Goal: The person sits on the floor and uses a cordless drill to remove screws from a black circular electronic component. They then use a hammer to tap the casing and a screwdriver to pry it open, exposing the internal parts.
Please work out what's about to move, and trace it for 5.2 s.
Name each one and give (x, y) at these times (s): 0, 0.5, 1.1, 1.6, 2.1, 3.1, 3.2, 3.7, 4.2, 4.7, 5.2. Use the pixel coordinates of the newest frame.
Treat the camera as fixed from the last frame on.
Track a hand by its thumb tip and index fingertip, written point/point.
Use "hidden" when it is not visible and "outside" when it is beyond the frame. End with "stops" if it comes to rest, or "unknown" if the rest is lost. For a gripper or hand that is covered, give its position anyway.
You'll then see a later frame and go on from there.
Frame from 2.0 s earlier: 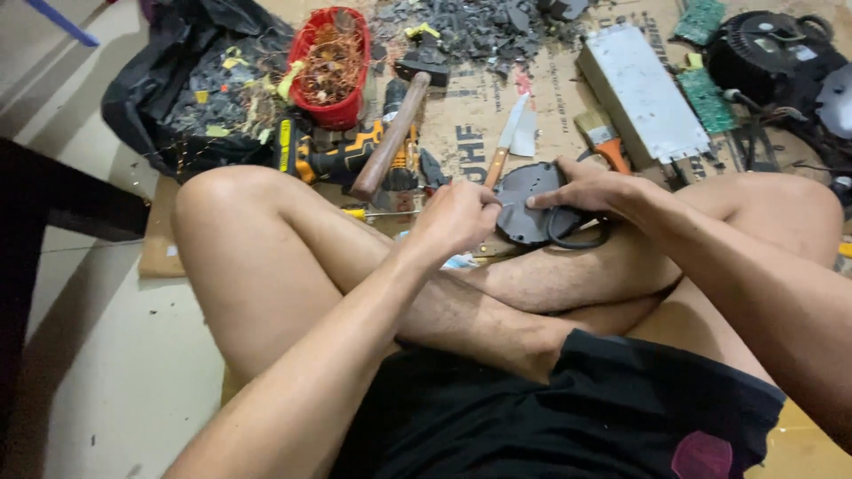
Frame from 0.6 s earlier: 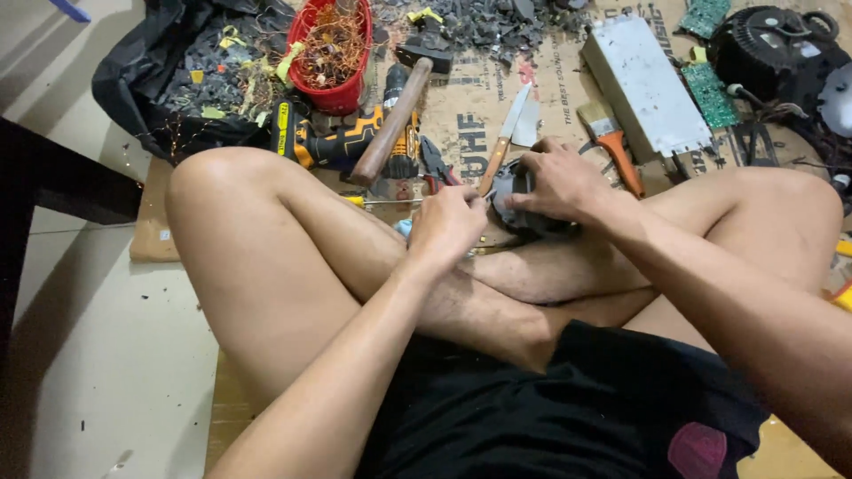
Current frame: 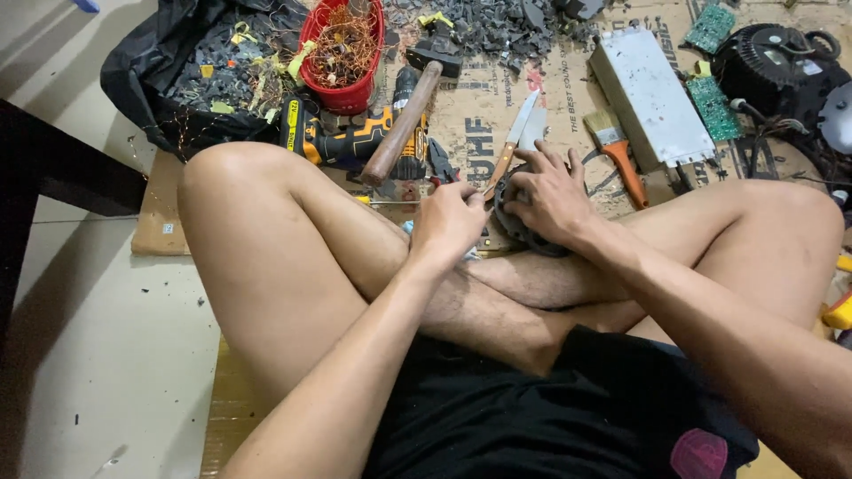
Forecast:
round black electronic component with cable: (535, 208) (535, 201) (534, 201) (537, 194) (538, 197) (540, 194) (541, 194) (538, 196) (538, 194) (544, 188) (546, 184)
screwdriver with translucent handle: (482, 197) (483, 195) (492, 196) (499, 197) (505, 187) (485, 194) (491, 186) (496, 219) (511, 219) (512, 215) (509, 208)
left hand: (478, 199)/(481, 200) (481, 199)/(484, 200) (490, 218)/(493, 218) (496, 203)/(501, 197) (491, 217)/(492, 221) (479, 189)/(476, 182) (484, 186)/(483, 177) (492, 212)/(498, 215) (505, 229)/(508, 230) (497, 209)/(515, 219) (502, 201)/(496, 208)
right hand: (508, 211)/(510, 201) (516, 232)/(517, 230) (527, 196)/(554, 153) (531, 190)/(560, 158) (535, 196)/(559, 155) (538, 193)/(557, 154) (541, 197)/(555, 154) (536, 198)/(559, 155) (537, 191)/(562, 151) (546, 180)/(579, 153) (542, 179)/(580, 145)

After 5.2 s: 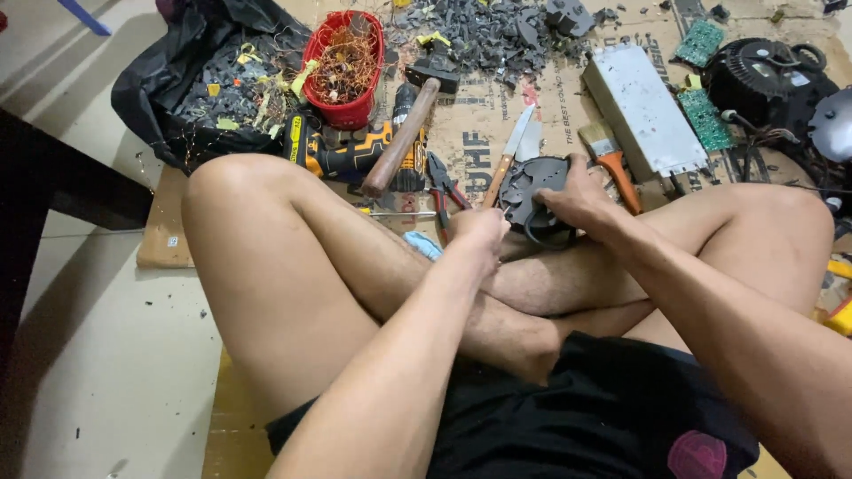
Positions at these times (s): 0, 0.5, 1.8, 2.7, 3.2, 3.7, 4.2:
screwdriver with translucent handle: (503, 221) (492, 193) (499, 226) (496, 221) (494, 219) (490, 207) (498, 205)
left hand: (496, 215)/(491, 221) (490, 190)/(490, 186) (499, 233)/(504, 225) (499, 208)/(489, 204) (489, 224)/(496, 222) (490, 211)/(490, 206) (491, 209)/(502, 209)
right hand: (534, 192)/(569, 159) (541, 189)/(567, 169) (542, 157)/(546, 156) (532, 193)/(553, 172) (536, 186)/(556, 169) (536, 175)/(557, 165) (541, 185)/(567, 174)

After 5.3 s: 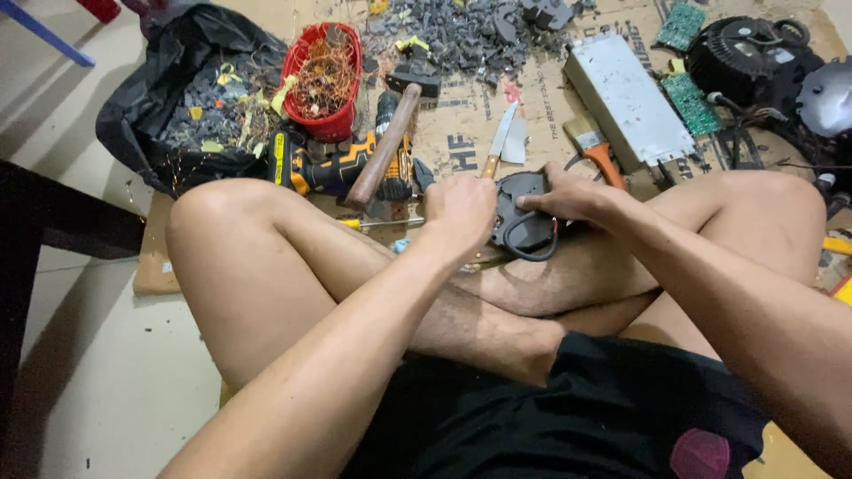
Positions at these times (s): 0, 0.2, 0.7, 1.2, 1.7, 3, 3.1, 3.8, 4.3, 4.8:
screwdriver with translucent handle: (479, 220) (477, 222) (491, 205) (508, 173) (505, 181) (513, 184) (511, 194) (509, 211) hidden hidden
left hand: (479, 201)/(475, 201) (473, 227)/(473, 225) (485, 206)/(495, 208) (512, 179)/(518, 181) (506, 184)/(506, 181) (505, 187)/(512, 188) (504, 201)/(509, 200) (500, 218)/(509, 217) (498, 222)/(507, 224) (498, 225)/(507, 224)
right hand: (516, 203)/(540, 181) (519, 205)/(539, 180) (517, 202)/(538, 179) (519, 198)/(543, 182) (525, 189)/(524, 169) (538, 178)/(527, 177) (535, 177)/(525, 176) (524, 181)/(512, 176) (528, 173)/(525, 169) (532, 178)/(528, 172)

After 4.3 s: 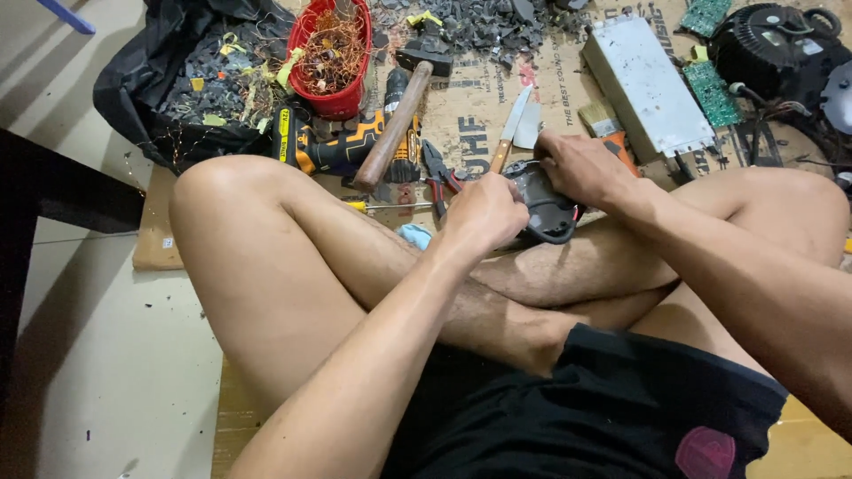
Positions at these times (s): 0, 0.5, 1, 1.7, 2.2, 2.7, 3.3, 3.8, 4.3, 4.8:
round black electronic component with cable: (539, 201) (546, 203) (547, 201) (547, 202) (547, 199) (548, 200) (549, 187) (552, 189) (542, 197) (539, 200)
small gray potting fragment: hidden hidden hidden (559, 163) (598, 125) (614, 155) stops
left hand: (517, 213)/(525, 215) (517, 216)/(524, 215) (522, 214)/(533, 216) (520, 216)/(529, 217) (521, 217)/(527, 218) (530, 219)/(527, 219) (530, 200)/(532, 194) (521, 181)/(530, 195) (512, 215)/(514, 212) (508, 222)/(514, 221)
right hand: (548, 163)/(545, 158) (552, 168)/(547, 161) (558, 157)/(551, 155) (557, 175)/(545, 161) (588, 135)/(593, 122) (547, 204)/(563, 178) (561, 174)/(579, 161) (565, 182)/(581, 164) (526, 210)/(533, 174) (531, 190)/(555, 168)

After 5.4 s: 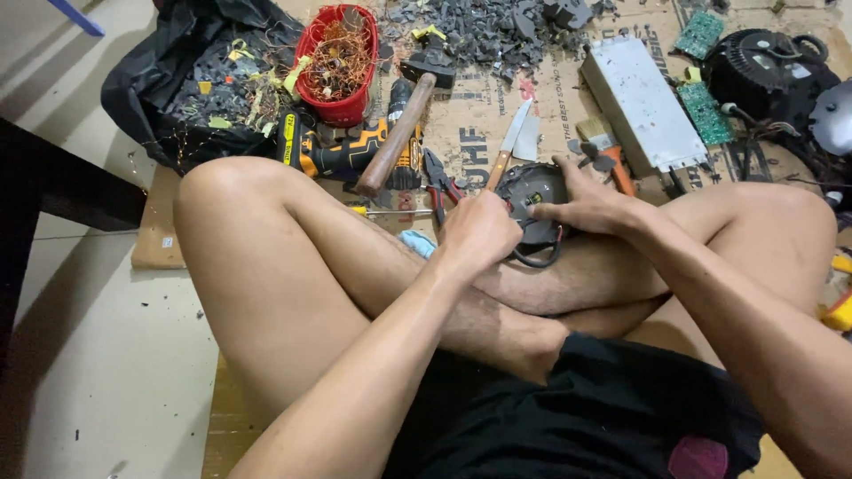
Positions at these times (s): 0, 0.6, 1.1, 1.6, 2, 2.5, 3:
round black electronic component with cable: (532, 204) (530, 196) (543, 188) (537, 183) (546, 186) (535, 203) (531, 209)
screwdriver with translucent handle: hidden (510, 225) (516, 206) (521, 190) (515, 193) (500, 184) (496, 220)
flat gray potting fragment: (590, 150) (580, 133) stops
left hand: (503, 226)/(506, 226) (509, 229)/(518, 228) (513, 210)/(516, 207) (511, 189)/(518, 187) (512, 189)/(517, 187) (496, 188)/(501, 186) (492, 226)/(497, 220)
right hand: (530, 211)/(558, 158) (533, 198)/(547, 156) (546, 178)/(572, 153) (540, 183)/(567, 163) (559, 173)/(579, 152) (548, 203)/(536, 155) (523, 221)/(529, 210)

